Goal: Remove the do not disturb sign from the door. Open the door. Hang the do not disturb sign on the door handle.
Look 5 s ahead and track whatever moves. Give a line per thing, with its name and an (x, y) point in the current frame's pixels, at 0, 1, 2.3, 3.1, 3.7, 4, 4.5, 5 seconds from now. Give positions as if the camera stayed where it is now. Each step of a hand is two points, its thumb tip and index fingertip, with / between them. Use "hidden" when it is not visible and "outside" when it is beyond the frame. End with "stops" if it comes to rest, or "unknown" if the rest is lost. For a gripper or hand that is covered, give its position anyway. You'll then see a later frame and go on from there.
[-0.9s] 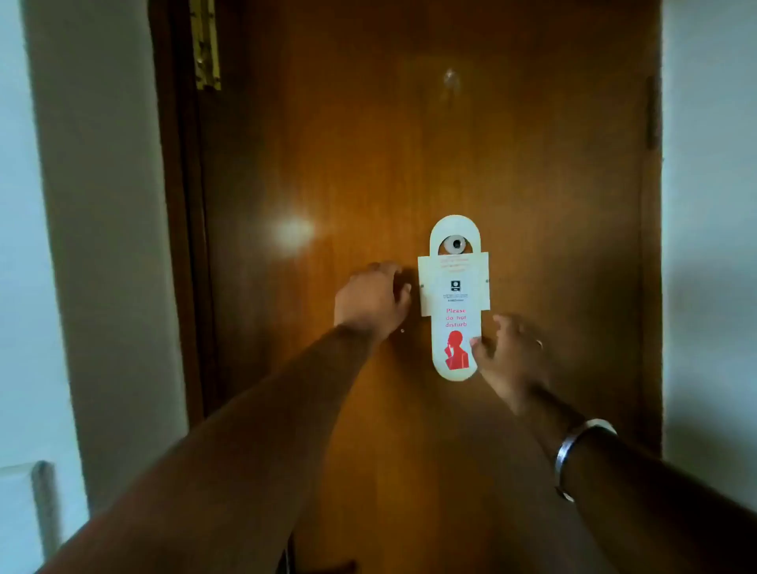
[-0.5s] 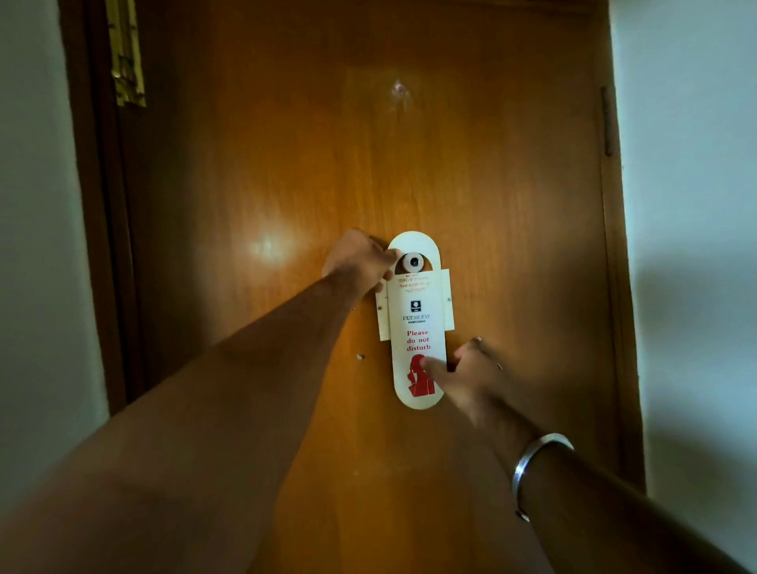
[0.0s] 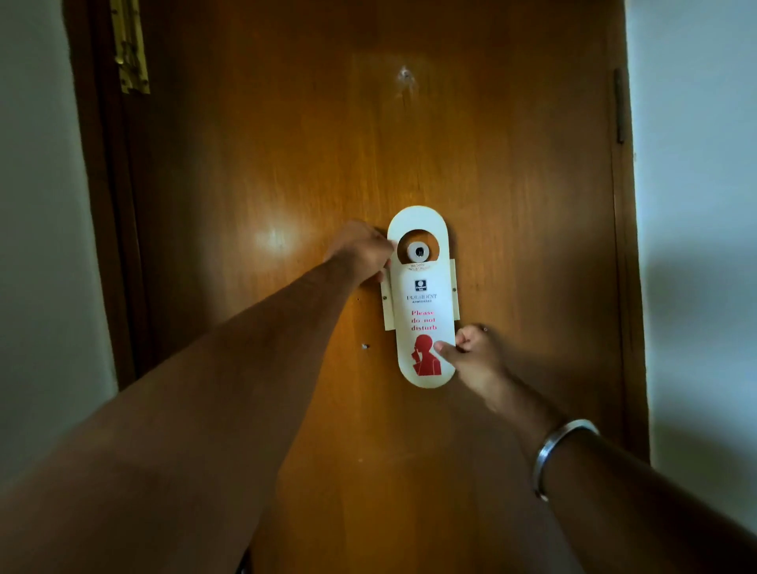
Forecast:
white do not disturb sign: (422, 297) (199, 445) (143, 497) outside outside outside outside outside
brown wooden door: (390, 414) (390, 414) (381, 446) outside outside outside hidden outside
left hand: (391, 242)/(391, 252) (167, 442)/(168, 446) (102, 501)/(104, 515) outside outside outside outside outside
right hand: (436, 343)/(456, 349) (259, 564)/(264, 551) outside outside unknown

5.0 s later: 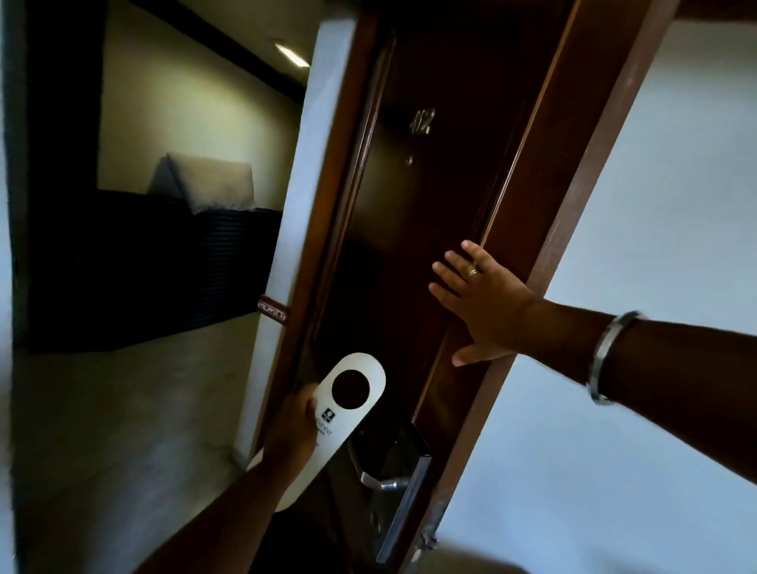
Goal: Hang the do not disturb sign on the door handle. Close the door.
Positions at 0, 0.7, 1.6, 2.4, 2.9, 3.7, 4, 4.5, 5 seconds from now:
white do not disturb sign: (325, 424) (349, 438) (404, 496) (414, 511) (414, 511) (414, 511) (414, 511) hidden hidden
brown wooden door: (408, 296) (412, 308) (415, 313) (428, 321) (423, 318) (381, 361) (319, 341) (270, 295) (262, 236)
left hand: (312, 394)/(319, 384) (371, 462)/(346, 410) (429, 539)/(393, 472) (392, 488)/(373, 447) (425, 480)/(404, 479) (324, 488)/(330, 470) (209, 460)/(219, 411) (180, 293)/(125, 191) (114, 240)/(98, 162)
right hand: (447, 355)/(428, 276) (462, 353)/(446, 290) (474, 357)/(456, 300) (477, 358)/(460, 301) (478, 358)/(461, 301) (375, 338)/(374, 291) (268, 324)/(241, 263) (193, 292)/(217, 205) (123, 252)/(149, 181)

